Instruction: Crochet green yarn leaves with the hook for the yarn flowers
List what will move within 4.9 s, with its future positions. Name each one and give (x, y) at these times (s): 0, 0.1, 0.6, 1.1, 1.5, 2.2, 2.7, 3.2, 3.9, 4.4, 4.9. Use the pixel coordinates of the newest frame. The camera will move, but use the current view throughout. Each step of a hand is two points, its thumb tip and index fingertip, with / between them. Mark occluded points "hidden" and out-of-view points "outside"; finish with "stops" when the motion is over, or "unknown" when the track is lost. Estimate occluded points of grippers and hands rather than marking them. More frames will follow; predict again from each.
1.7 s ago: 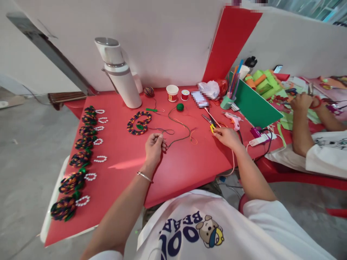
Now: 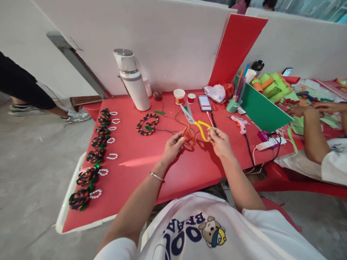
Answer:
yellow-handled scissors: (197, 125) (186, 126) (179, 126) (171, 107) (167, 99) (171, 102) stops
green yarn ball: (186, 110) (186, 110) (186, 110) (186, 110) (186, 110) (186, 110) (186, 110) (186, 110) (191, 108) (193, 122) (193, 122)
green yarn working end: (182, 139) (178, 140) (173, 140) (170, 138) stops
left hand: (185, 136)/(185, 134) (182, 136)/(182, 138) (175, 135)/(176, 137) (169, 129)/(173, 134) (171, 129)/(174, 134) (171, 135)/(174, 133) (172, 133)/(175, 132) (173, 132)/(175, 131) (172, 130)/(169, 126) (169, 130)/(168, 133) (171, 130)/(170, 133)
right hand: (209, 129)/(208, 130) (200, 131)/(198, 133) (193, 124)/(182, 134) unknown

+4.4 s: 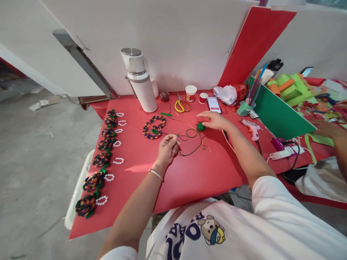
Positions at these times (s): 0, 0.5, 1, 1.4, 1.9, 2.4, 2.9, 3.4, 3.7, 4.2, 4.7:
green crochet hook: (166, 115) (166, 115) (166, 115) (166, 115) (166, 114) (209, 108) (229, 129) (220, 136) (225, 124) (180, 95) (177, 134)
green yarn working end: (178, 142) (179, 143) (178, 140) (177, 140) (176, 141) (176, 142) (179, 146) (173, 143) (170, 143) (185, 146) (185, 148)
left hand: (178, 137)/(176, 139) (180, 137)/(178, 139) (178, 135)/(177, 138) (177, 134)/(176, 138) (176, 134)/(176, 137) (177, 135)/(176, 138) (180, 139)/(177, 142) (173, 136)/(171, 140) (172, 137)/(171, 141) (188, 143)/(186, 147) (190, 149)/(189, 152)
right hand: (203, 123)/(196, 118) (208, 121)/(205, 120) (211, 76)/(209, 71) (186, 110)/(183, 110) (172, 117)/(171, 115) (203, 115)/(199, 115) (225, 131)/(219, 129) (213, 135)/(214, 138) (217, 124)/(218, 127) (177, 99)/(175, 98) (173, 137)/(176, 137)

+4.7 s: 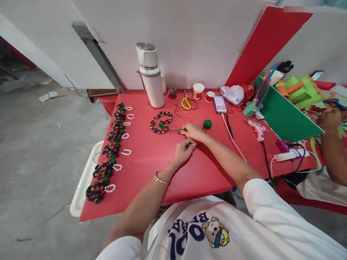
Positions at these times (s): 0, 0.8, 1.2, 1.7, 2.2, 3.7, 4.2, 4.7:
green crochet hook: (184, 130) (201, 132) (201, 140) (202, 138) (198, 139) (203, 136) (203, 134) (198, 141)
green yarn working end: (191, 143) (190, 138) (190, 141) (187, 136) (188, 139) (190, 141) (190, 140) (187, 139)
left hand: (196, 144)/(195, 147) (192, 136)/(190, 140) (193, 138)/(190, 140) (185, 133)/(181, 135) (189, 141)/(188, 132) (191, 137)/(188, 135) (192, 137)/(189, 143) unknown
right hand: (180, 132)/(182, 133) (195, 131)/(195, 131) (188, 142)/(185, 138) (191, 138)/(191, 142) (192, 139)/(189, 140) (191, 139)/(192, 144) (191, 140)/(193, 144) (189, 144)/(182, 136)

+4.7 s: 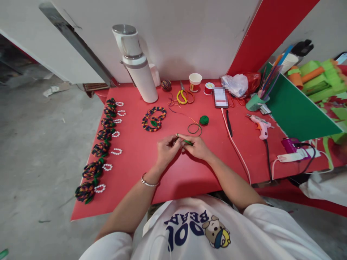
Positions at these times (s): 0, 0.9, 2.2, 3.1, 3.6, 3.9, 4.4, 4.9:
green crochet hook: (188, 143) (187, 145) (195, 137) (195, 136) (190, 134) (190, 135) (203, 139) (200, 142)
right hand: (181, 144)/(174, 135) (184, 141)/(178, 139) (187, 138)/(185, 140) (186, 139)/(185, 140) (187, 135)/(184, 132) (186, 136)/(184, 133) (191, 133)/(185, 137) (187, 136)/(181, 137)

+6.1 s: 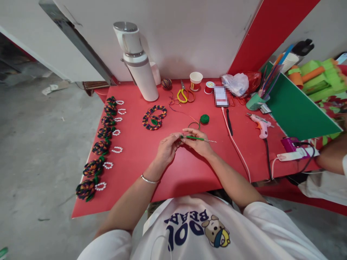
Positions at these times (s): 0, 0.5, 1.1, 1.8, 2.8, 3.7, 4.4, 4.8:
green crochet hook: (194, 138) (193, 141) (195, 142) (198, 143) (200, 134) (202, 138) (198, 139) (201, 138)
green yarn working end: (181, 137) (181, 140) (183, 144) (181, 143) (186, 140) (185, 138) stops
left hand: (179, 134)/(180, 135) (181, 137)/(182, 137) (183, 141)/(182, 145) (186, 145)/(184, 146) (190, 140)/(181, 145) (186, 136)/(182, 129) (182, 137)/(180, 128) (185, 136)/(181, 128)
right hand: (181, 140)/(182, 131) (185, 143)/(183, 144) (188, 145)/(194, 149) (184, 145)/(179, 141) (198, 130)/(188, 129) (190, 137)/(189, 140) (188, 139)/(185, 135) (190, 137)/(185, 134)

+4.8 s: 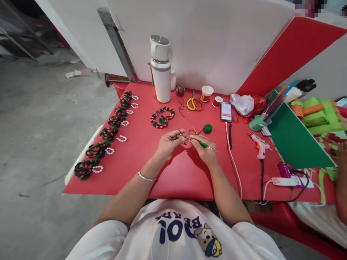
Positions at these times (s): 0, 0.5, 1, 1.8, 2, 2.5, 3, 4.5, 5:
green crochet hook: (202, 144) (203, 145) (200, 146) (201, 143) (200, 145) (205, 144) (211, 145) (206, 141) (209, 140)
left hand: (188, 139)/(186, 131) (187, 137)/(185, 130) (189, 139)/(186, 131) (185, 143)/(186, 134) (186, 143)/(187, 135) (186, 144)/(188, 136) (185, 147)/(189, 140) (188, 141)/(188, 134) (188, 139)/(187, 133)
right hand: (192, 140)/(188, 137) (194, 139)/(190, 135) (191, 141)/(187, 138) (192, 143)/(188, 140) (189, 144)/(186, 141) (194, 145)/(191, 142) (198, 144)/(195, 145) (202, 138)/(196, 138) (205, 135)/(199, 138)

